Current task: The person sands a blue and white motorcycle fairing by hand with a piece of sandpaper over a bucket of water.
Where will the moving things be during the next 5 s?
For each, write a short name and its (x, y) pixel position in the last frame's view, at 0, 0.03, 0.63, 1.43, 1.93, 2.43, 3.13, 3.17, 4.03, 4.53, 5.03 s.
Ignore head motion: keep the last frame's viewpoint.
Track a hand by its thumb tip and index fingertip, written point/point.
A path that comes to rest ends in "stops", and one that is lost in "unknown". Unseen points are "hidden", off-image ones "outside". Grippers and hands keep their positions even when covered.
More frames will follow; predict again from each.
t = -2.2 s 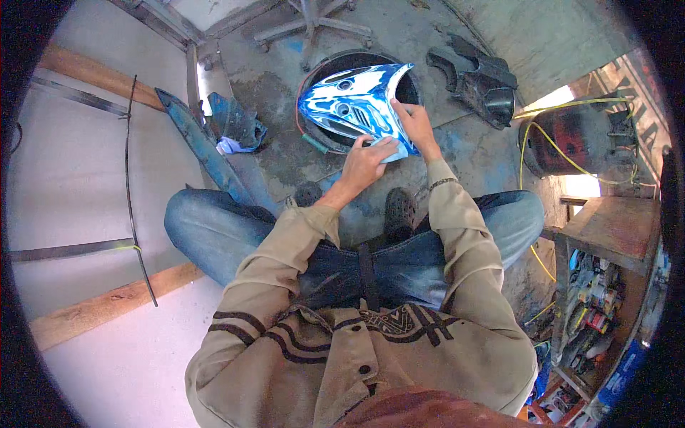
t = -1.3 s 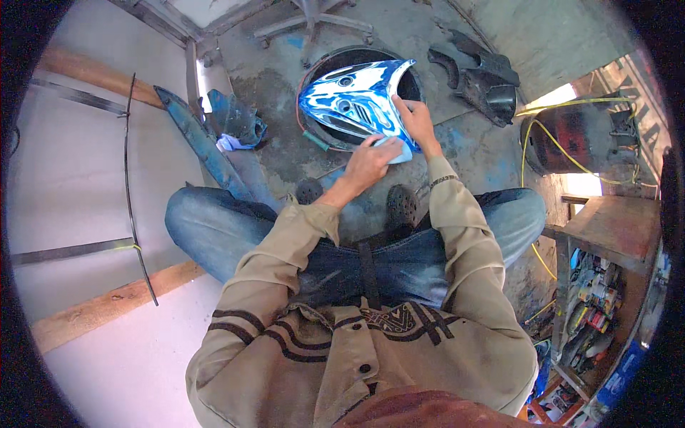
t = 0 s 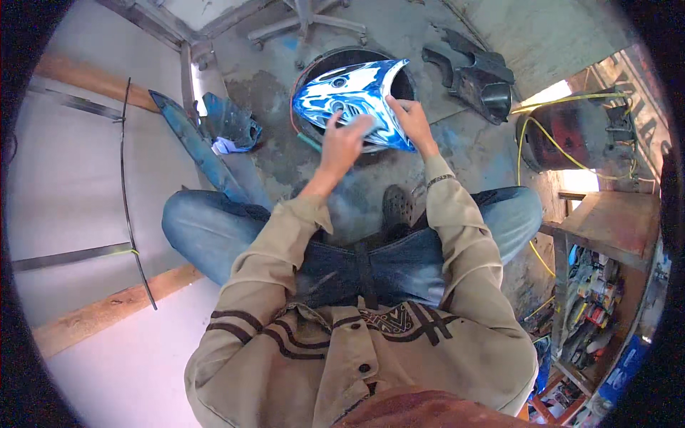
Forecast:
round piece of sandpaper: (366, 123) (356, 118) (343, 116) (361, 141) (369, 146) (367, 143) (316, 122) (318, 122) (327, 126) (316, 122) (316, 123)
left hand: (361, 143)/(378, 128) (354, 137)/(370, 120) (340, 130)/(350, 113) (357, 152)/(371, 139) (355, 153)/(369, 141) (359, 154)/(375, 140) (316, 133)/(324, 117) (321, 135)/(328, 119) (323, 137)/(331, 122) (319, 133)/(326, 119) (316, 134)/(323, 119)

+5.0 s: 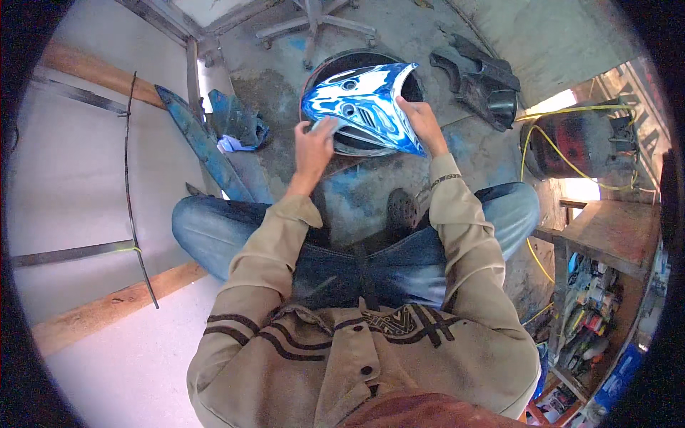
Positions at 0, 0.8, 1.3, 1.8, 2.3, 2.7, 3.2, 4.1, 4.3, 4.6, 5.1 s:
blue and white motorcycle fairing: (363, 103) (365, 104) (366, 104) (369, 104) (369, 104) (365, 106) (367, 102) (371, 92) stops
round piece of sandpaper: (327, 125) (373, 143) (386, 148) (375, 145) (373, 144) (329, 115) (294, 97) (299, 116) (298, 120) (319, 127) (330, 123)
left hand: (328, 136)/(335, 122) (369, 155)/(382, 141) (379, 161)/(392, 149) (372, 156)/(384, 146) (374, 158)/(384, 145) (335, 118)/(336, 109) (295, 96)/(286, 85) (310, 114)/(308, 103) (310, 115)/(307, 106) (326, 125)/(325, 115) (337, 138)/(351, 127)
right hand: (398, 99)/(395, 116) (399, 101)/(397, 118) (401, 100)/(398, 115) (403, 102)/(404, 117) (404, 101)/(401, 116) (386, 117)/(384, 120) (386, 107)/(383, 109) (392, 105)/(393, 100) (393, 109)/(392, 102) (396, 114)/(394, 105) (397, 116)/(391, 105)

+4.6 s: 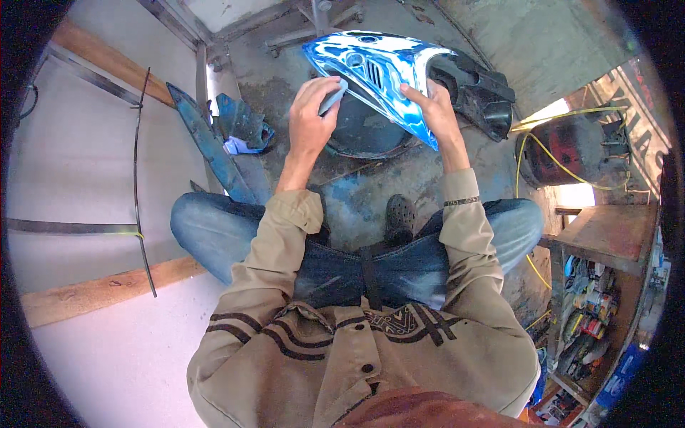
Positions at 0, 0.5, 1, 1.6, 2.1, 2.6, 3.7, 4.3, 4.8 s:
blue and white motorcycle fairing: (380, 73) (382, 69) (378, 100) (376, 95) (373, 89) (370, 87) (372, 89) (371, 87) (374, 83)
round piece of sandpaper: (333, 95) (345, 87) (353, 118) (347, 103) (361, 122) (358, 113) (362, 113) (355, 105) (370, 130)
left hand: (339, 94)/(339, 84) (350, 102)/(364, 90) (350, 133)/(365, 118) (344, 116)/(357, 103) (353, 136)/(374, 125) (352, 130)/(372, 118) (358, 131)/(374, 118) (354, 125)/(368, 110) (359, 140)/(381, 131)
right hand: (401, 88)/(398, 83) (403, 87)/(396, 81) (397, 115)/(389, 111) (395, 110)/(388, 108) (395, 106)/(387, 102) stops

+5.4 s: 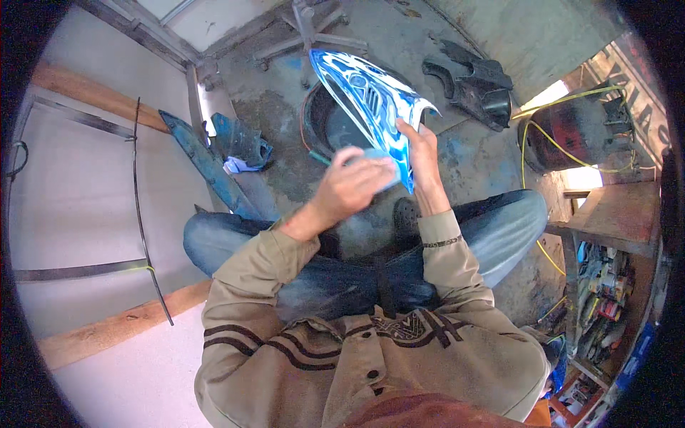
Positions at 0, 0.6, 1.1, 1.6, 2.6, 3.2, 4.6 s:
round piece of sandpaper: (380, 168) (386, 166) (362, 140) (385, 164) (384, 164) (353, 132) (365, 144)
left hand: (370, 179)/(391, 172) (374, 178)/(396, 172) (356, 153)/(376, 142) (376, 177)/(396, 171) (376, 178)/(398, 172) (356, 154)/(373, 142) (362, 161)/(379, 150)

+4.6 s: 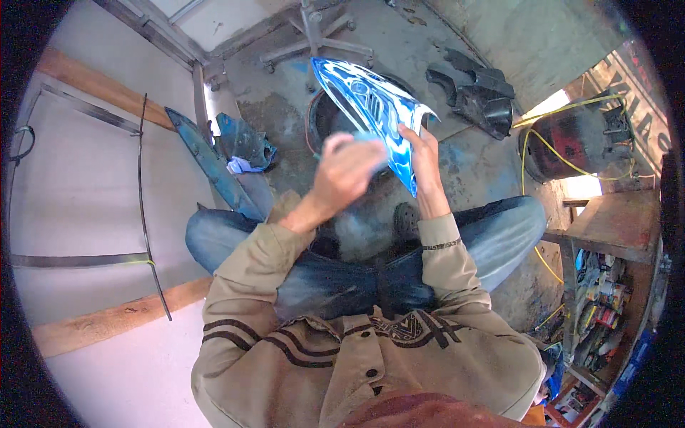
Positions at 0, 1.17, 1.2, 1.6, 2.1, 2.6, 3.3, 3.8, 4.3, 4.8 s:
blue and white motorcycle fairing: (376, 107) (377, 106) (376, 106) (375, 107) (375, 107) (376, 107) (376, 105) (375, 106) (370, 123) (364, 124)
round piece of sandpaper: (370, 149) (374, 148) (367, 142) (349, 126) (349, 128) (347, 124) (340, 120) (346, 126) (350, 134) (351, 139)
left hand: (367, 165)/(383, 155) (356, 147)/(371, 139) (360, 154)/(378, 146) (348, 134)/(361, 128) (351, 135)/(359, 130) (348, 132)/(356, 125) (343, 125)/(347, 112) (353, 129)/(359, 121) (356, 131)/(358, 124) (358, 140)/(358, 133)
right hand: (399, 126)/(392, 118) (403, 127)/(395, 116) (403, 127)/(395, 116) (402, 128)/(394, 118) (401, 126)/(393, 116) (401, 129)/(396, 115) (401, 126)/(395, 114) (403, 124)/(396, 112) (391, 131)/(382, 129) (373, 154)/(394, 129)

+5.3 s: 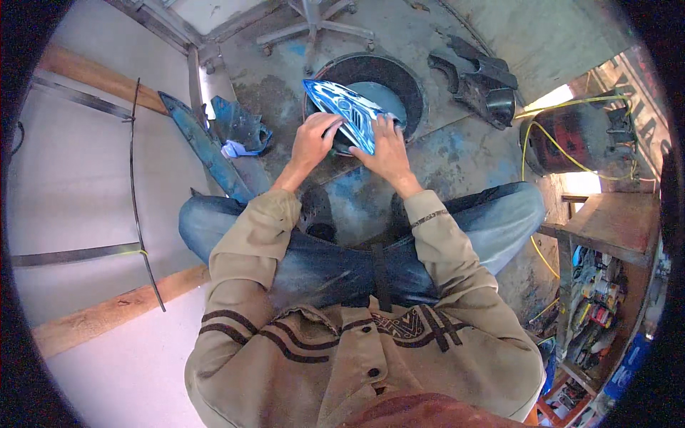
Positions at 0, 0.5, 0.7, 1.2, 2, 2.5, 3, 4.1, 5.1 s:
round piece of sandpaper: (333, 125) (344, 139) (331, 127) (339, 129) (324, 120) (337, 128) (326, 123) (333, 125) (319, 116)
left hand: (339, 126)/(340, 117) (347, 145)/(356, 136) (332, 135)/(341, 124) (336, 142)/(347, 127) (328, 133)/(337, 117) (336, 142)/(349, 128) (330, 137)/(341, 121) (334, 137)/(349, 122) (322, 132)/(335, 116)

